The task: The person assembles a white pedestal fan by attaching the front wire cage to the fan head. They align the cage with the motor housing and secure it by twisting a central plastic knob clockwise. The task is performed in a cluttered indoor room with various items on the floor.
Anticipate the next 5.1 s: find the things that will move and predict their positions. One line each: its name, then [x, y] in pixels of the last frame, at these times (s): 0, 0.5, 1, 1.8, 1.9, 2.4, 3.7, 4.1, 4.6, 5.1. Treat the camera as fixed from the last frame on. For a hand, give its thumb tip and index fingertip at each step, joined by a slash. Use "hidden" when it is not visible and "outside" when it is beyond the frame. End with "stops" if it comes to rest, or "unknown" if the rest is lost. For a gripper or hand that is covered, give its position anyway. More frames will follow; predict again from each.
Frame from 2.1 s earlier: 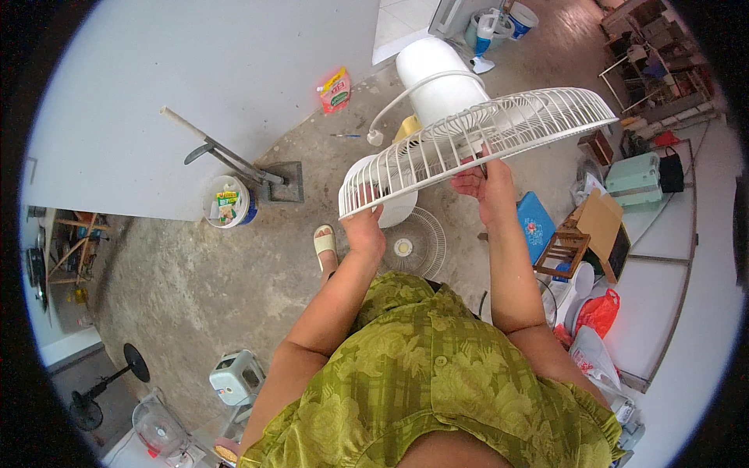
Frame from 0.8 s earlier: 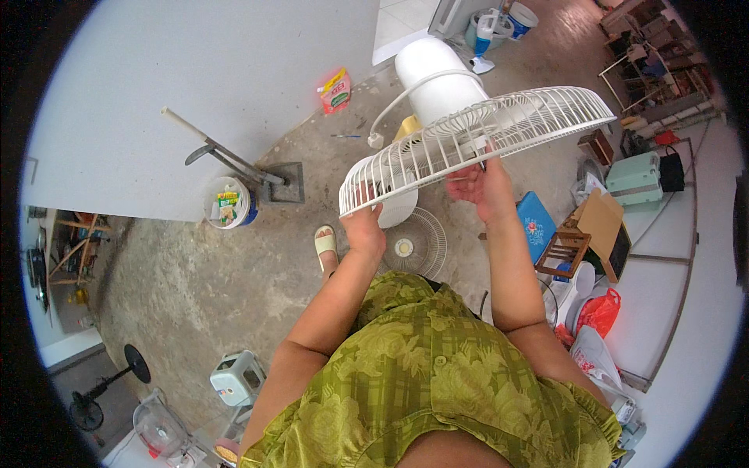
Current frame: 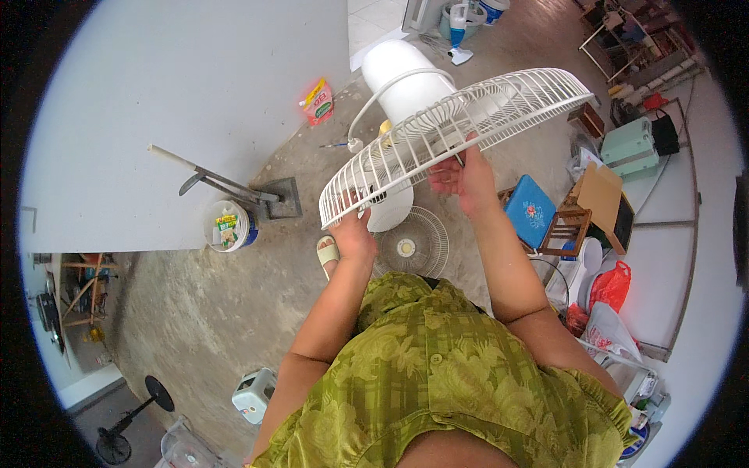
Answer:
white wire rear fan cage: [445, 132] [420, 130] [401, 123] [380, 115] [377, 112] [374, 100] [374, 107] [376, 112] [381, 123] [414, 130]
white plastic locking knob: [449, 145] [438, 143] [435, 136] [450, 139] [445, 137] [440, 133] [434, 132] [440, 136] [444, 145] [430, 141]
left hand: [351, 196]/[343, 190] [337, 194]/[340, 189] [331, 192]/[335, 188] [325, 193]/[332, 190] [324, 192]/[331, 189] [320, 190]/[325, 186] [321, 192]/[322, 188] [335, 200]/[326, 187] [344, 217]/[332, 193] [314, 108]/[327, 104]
right hand: [463, 136]/[447, 150] [455, 137]/[434, 156] [435, 147]/[441, 145] [437, 149]/[471, 134] [432, 149]/[463, 133] [436, 146]/[453, 136] [423, 142]/[448, 131] [432, 138]/[445, 142] [439, 150]/[458, 140] [426, 152]/[444, 151]

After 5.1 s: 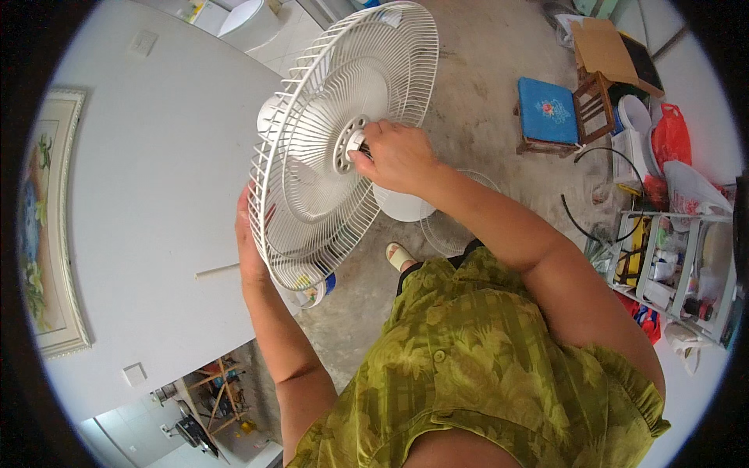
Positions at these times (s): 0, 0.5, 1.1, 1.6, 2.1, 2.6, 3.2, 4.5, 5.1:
left hand: [241, 205]/[263, 181] [266, 125]/[251, 117] [295, 131]/[267, 115] [295, 133]/[268, 116] [295, 133]/[267, 116] [295, 135]/[266, 119] [295, 137]/[267, 120] stops
right hand: [359, 157]/[377, 141] [365, 138]/[370, 162] [362, 160]/[374, 134] [363, 142]/[373, 145] [364, 135]/[368, 163] [359, 147]/[373, 164] [356, 160]/[380, 146] [360, 163]/[379, 138] [357, 143]/[378, 155]

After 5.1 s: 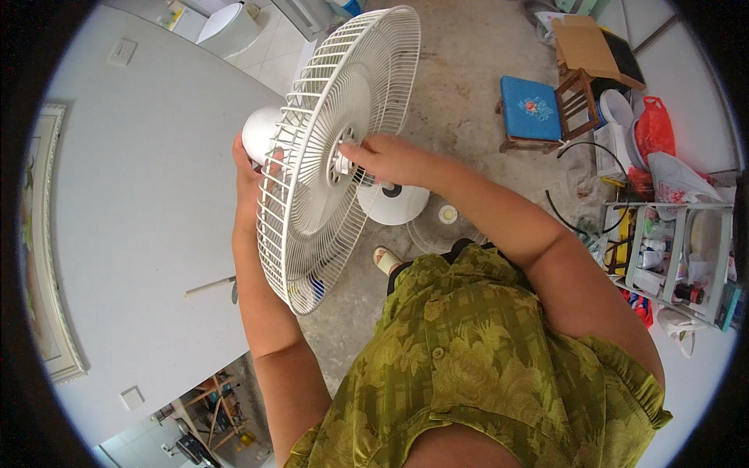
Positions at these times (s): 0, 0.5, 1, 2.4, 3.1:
left hand: [281, 153]/[251, 137] [281, 149]/[248, 131] [285, 148]/[253, 128] [280, 148]/[252, 131] [265, 152]/[254, 136]
right hand: [348, 152]/[368, 164] [356, 152]/[374, 159] [362, 143]/[359, 175] [354, 169]/[364, 147] [351, 168]/[366, 146]

